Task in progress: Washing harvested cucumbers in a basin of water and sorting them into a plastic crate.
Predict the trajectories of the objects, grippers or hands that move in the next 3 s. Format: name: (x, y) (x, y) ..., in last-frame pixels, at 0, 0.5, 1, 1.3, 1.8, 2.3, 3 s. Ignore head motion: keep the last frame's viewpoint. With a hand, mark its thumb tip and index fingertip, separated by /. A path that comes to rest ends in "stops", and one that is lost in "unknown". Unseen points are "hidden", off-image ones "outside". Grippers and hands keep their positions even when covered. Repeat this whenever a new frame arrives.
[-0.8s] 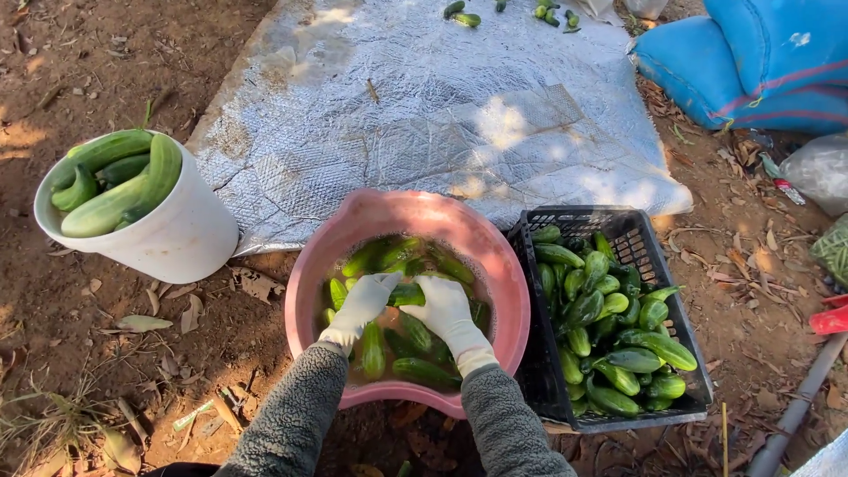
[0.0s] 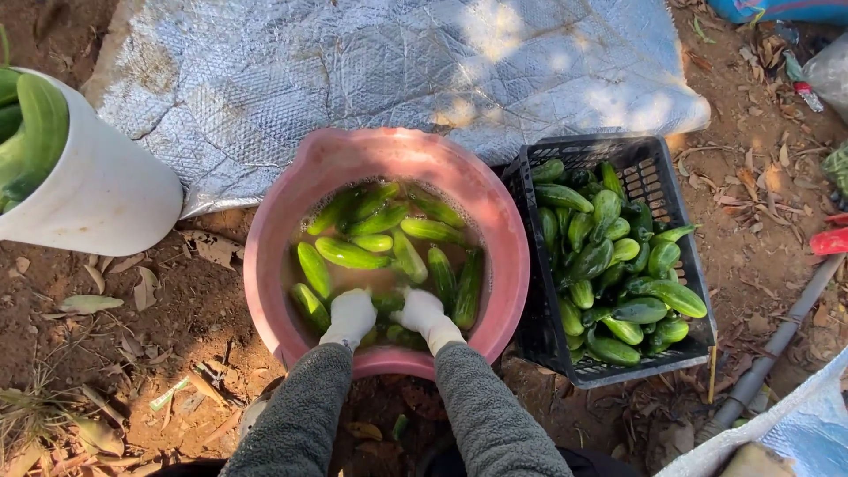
small green cucumber: (387, 303) (389, 259) (393, 245) (394, 251) (377, 291) (381, 297) (383, 276)
left hand: (373, 308)/(364, 304) (395, 259)/(387, 250) (369, 226)/(387, 216) (390, 246)/(394, 234) (365, 294)/(370, 273) (372, 295)/(362, 294) (374, 278)/(360, 273)
right hand: (394, 316)/(403, 305) (391, 270)/(402, 273) (402, 238)/(406, 235) (411, 229)/(426, 250) (381, 297)/(389, 280) (389, 311)/(396, 294) (387, 288)/(389, 282)

